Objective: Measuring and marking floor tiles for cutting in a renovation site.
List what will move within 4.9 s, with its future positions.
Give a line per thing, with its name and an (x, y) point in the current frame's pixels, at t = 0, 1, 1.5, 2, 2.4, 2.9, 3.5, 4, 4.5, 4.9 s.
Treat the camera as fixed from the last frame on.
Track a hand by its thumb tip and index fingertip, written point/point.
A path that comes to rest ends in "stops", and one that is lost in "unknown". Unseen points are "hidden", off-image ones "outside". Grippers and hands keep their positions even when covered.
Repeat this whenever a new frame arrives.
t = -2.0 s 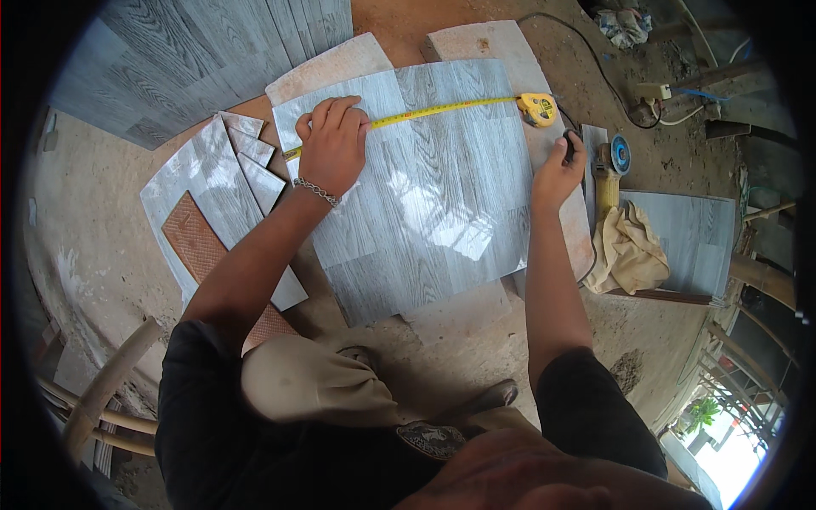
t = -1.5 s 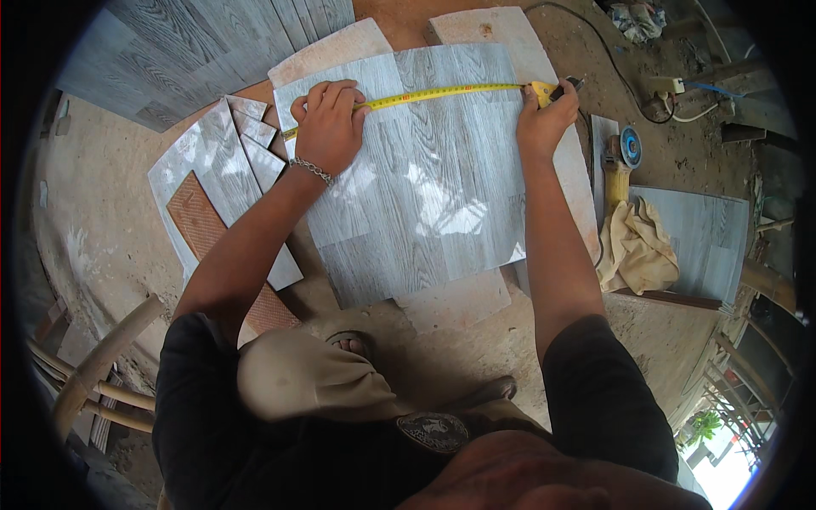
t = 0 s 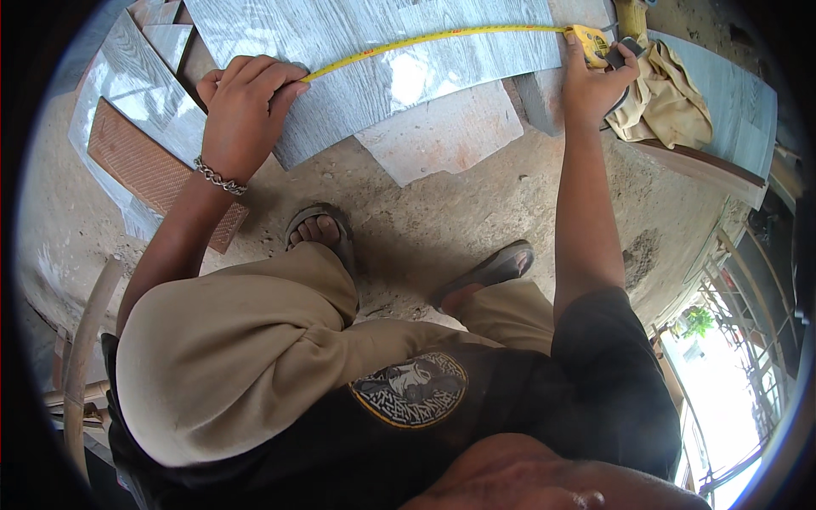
yellow tape measure: (590, 46) (593, 45) (577, 28) (582, 27) (585, 33) (593, 36) (599, 29) (608, 33) (607, 44) (604, 41)
narrow wood-grain tile strip with brown back: (156, 172) (156, 172) (156, 172) (156, 172) (156, 172) (156, 172) (156, 172) (156, 172) (164, 165) (170, 161)
left hand: (297, 86)/(296, 77) (250, 127)/(244, 116) (251, 139)/(247, 125) (238, 116)/(237, 108) (250, 125)/(246, 118) (253, 132)/(246, 115) (255, 141)/(246, 133) (253, 119)/(258, 135) (189, 146)/(148, 160) (194, 154)/(136, 167)
right hand: (566, 37)/(618, 46) (584, 39)/(634, 54) (580, 35)/(629, 47) (574, 35)/(625, 45) (575, 33)/(625, 44) (582, 37)/(629, 51) (588, 39)/(633, 52) (589, 41)/(631, 55) (588, 35)/(630, 52) (588, 34)/(629, 48)

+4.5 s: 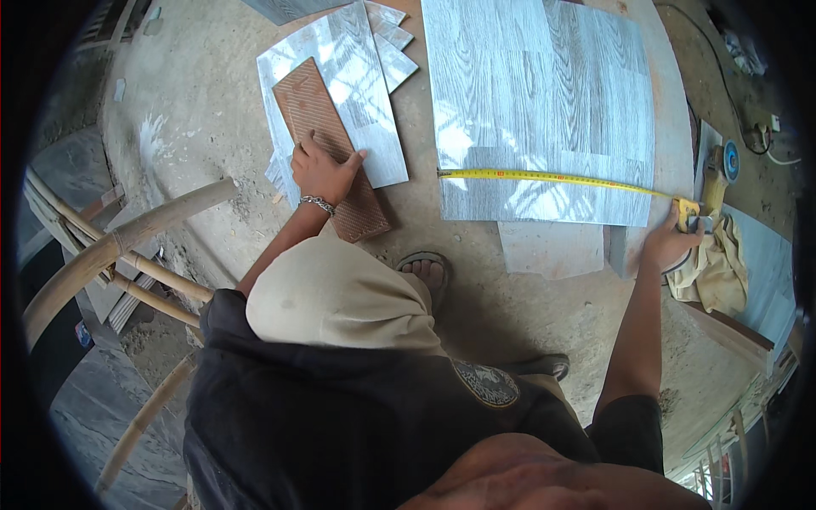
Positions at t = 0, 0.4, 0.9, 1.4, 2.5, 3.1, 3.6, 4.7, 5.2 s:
yellow tape measure: (686, 214) (684, 212) (684, 211) (684, 212) (665, 196) (664, 172) (666, 209) stops
small dark scoring tool: (701, 224) (700, 223) (700, 221) (701, 221) (662, 179) (669, 161) (699, 199) (702, 213) (701, 211)
narrow wood-grain tile strip with brown back: (326, 147) (329, 149) (291, 144) (299, 141) (342, 141) (366, 136) (489, 149) (473, 146) (470, 133)
left hand: (367, 151)/(326, 136) (363, 159)/(307, 132) (302, 161)/(285, 134) (266, 131)/(281, 132) (317, 116)/(333, 119) (337, 101)/(352, 104) (475, 87)/(476, 91) (485, 11)/outside unknown
right hand: (674, 204)/(701, 223) (674, 203)/(701, 221) (675, 204)/(701, 219) (676, 204)/(702, 218) (663, 202)/(663, 182) (666, 182)/(666, 162) (694, 193)/(699, 187) (693, 205)/(701, 203) (695, 199)/(700, 192)

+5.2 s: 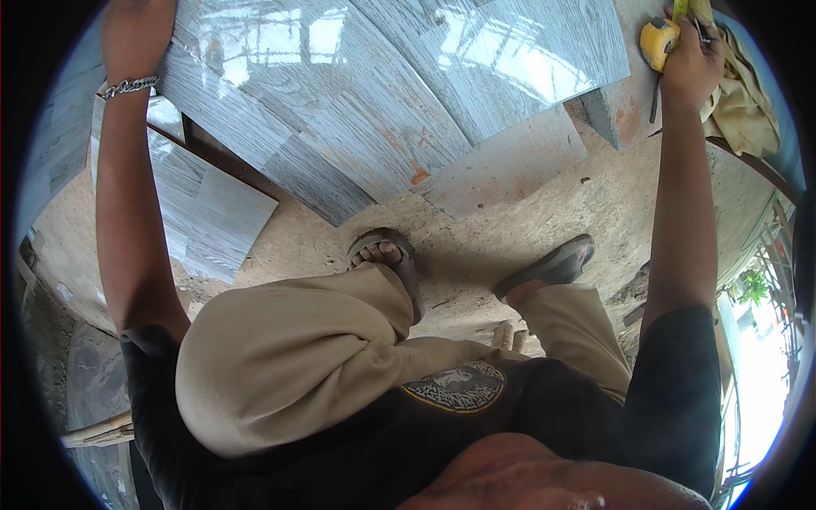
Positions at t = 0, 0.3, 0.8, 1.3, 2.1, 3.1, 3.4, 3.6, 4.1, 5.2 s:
small dark scoring tool: (702, 34) (640, 98) (434, 276) (431, 255) (427, 222) stops
narrow wood-grain tile strip with brown back: (302, 85) (291, 80) (268, 77) (288, 100) (292, 85) (281, 59) (284, 58) (285, 53) (282, 52) (280, 49)
right hand: (688, 17)/(689, 5) (690, 10)/(715, 20) (437, 227)/(421, 257) (422, 170)/(424, 192) (433, 163)/(417, 191) (434, 159)/(415, 187) stops

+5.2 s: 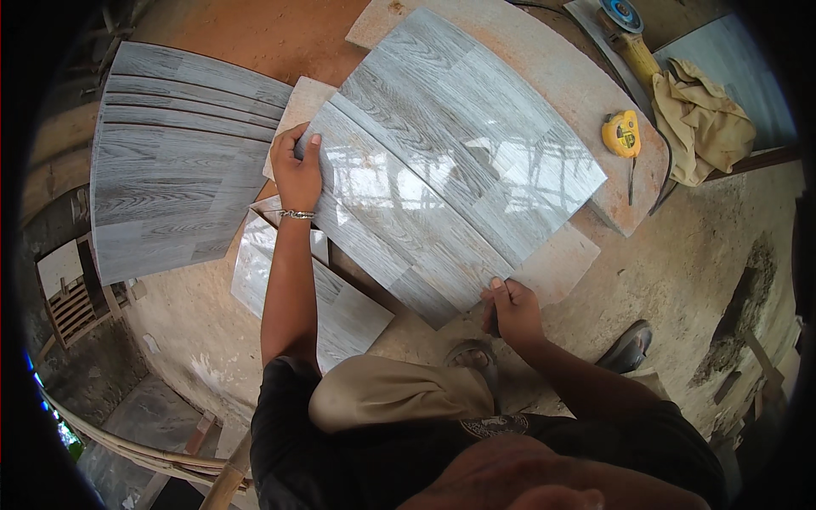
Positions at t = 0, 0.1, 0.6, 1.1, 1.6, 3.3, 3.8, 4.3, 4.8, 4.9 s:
small dark scoring tool: (495, 321) (494, 322) (489, 321) (493, 322) (494, 319) (477, 339) (496, 290) (498, 297) (606, 181) (651, 148)
left hand: (316, 137)/(307, 126) (316, 137)/(307, 127) (314, 135)/(304, 126) (312, 133)/(301, 124) (315, 130)/(303, 119) (459, 300)/(462, 265) (458, 299)/(463, 267) (484, 319)/(479, 291) (476, 315)/(480, 306) (472, 317)/(474, 312)
right hand: (496, 279)/(486, 299) (496, 279)/(486, 300) (494, 280)/(484, 301) (493, 280)/(484, 301) (493, 277)/(485, 297) (480, 337)/(482, 326) (504, 296)/(494, 291) (501, 299)/(501, 292) (594, 177)/(596, 156) (646, 141)/(647, 123)

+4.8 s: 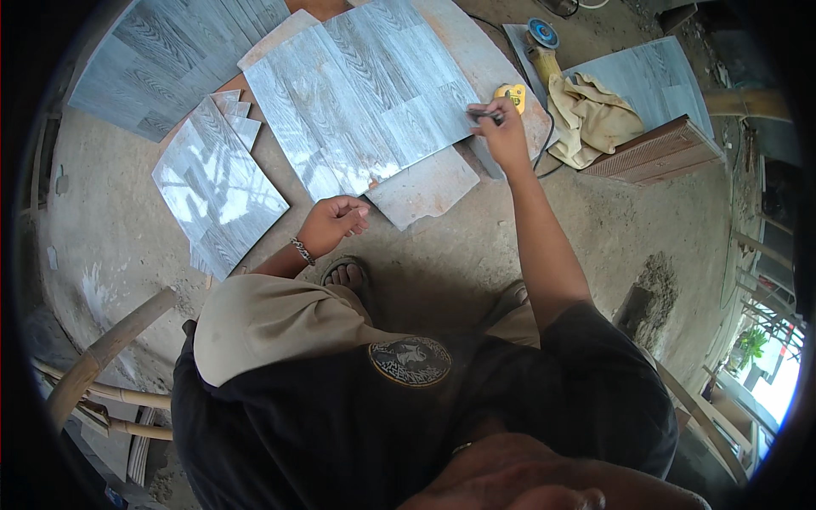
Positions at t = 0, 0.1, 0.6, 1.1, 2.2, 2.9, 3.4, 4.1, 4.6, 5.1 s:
yellow tape measure: (511, 97) (511, 97) (512, 95) (347, 213) (459, 127) (457, 135) (443, 99) stops
small dark scoring tool: (488, 115) (531, 104) (527, 109) (523, 113) (523, 113) (523, 113) (523, 113) (526, 123) (433, 113) (392, 144)
left hand: (363, 210)/(367, 211) (359, 213)/(361, 216) (347, 212)/(352, 215) (344, 218)/(351, 202) (315, 205)/(315, 213) (300, 196)/(307, 210) (282, 194)/(294, 208) (282, 192)/(286, 200) (297, 184)/(298, 184) (322, 76)/(302, 58)
right hand: (481, 117)/(485, 104) (530, 106)/(534, 95) (497, 99)/(534, 99) (339, 235)/(358, 211) (460, 142)/(457, 121) (458, 153)/(454, 128) (519, 97)/(524, 86) (517, 127)/(526, 121) (431, 120)/(432, 128) (393, 161)/(403, 157)

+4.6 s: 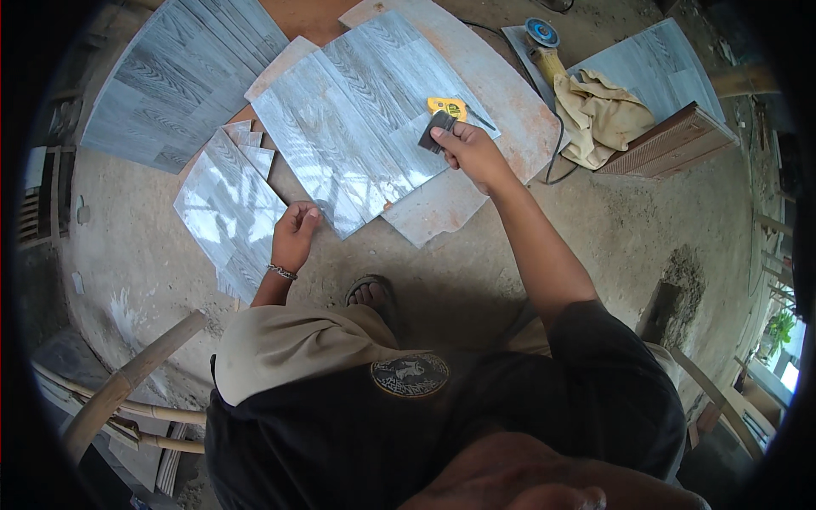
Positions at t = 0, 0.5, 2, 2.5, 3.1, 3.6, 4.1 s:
small dark scoring tool: (437, 131) (401, 164) (392, 156) (330, 74) (316, 57) (401, 170) (424, 189)
left hand: (314, 210)/(315, 209) (327, 102)/(305, 85) (336, 118)/(317, 100) (340, 117)/(321, 102) (337, 114)/(319, 96) stops
right hand: (438, 137)/(440, 144) (405, 180)/(415, 175) (406, 179)/(411, 175) (342, 93)/(350, 91) (327, 65)/(331, 69) (414, 189)/(418, 189) (436, 200)/(441, 203)

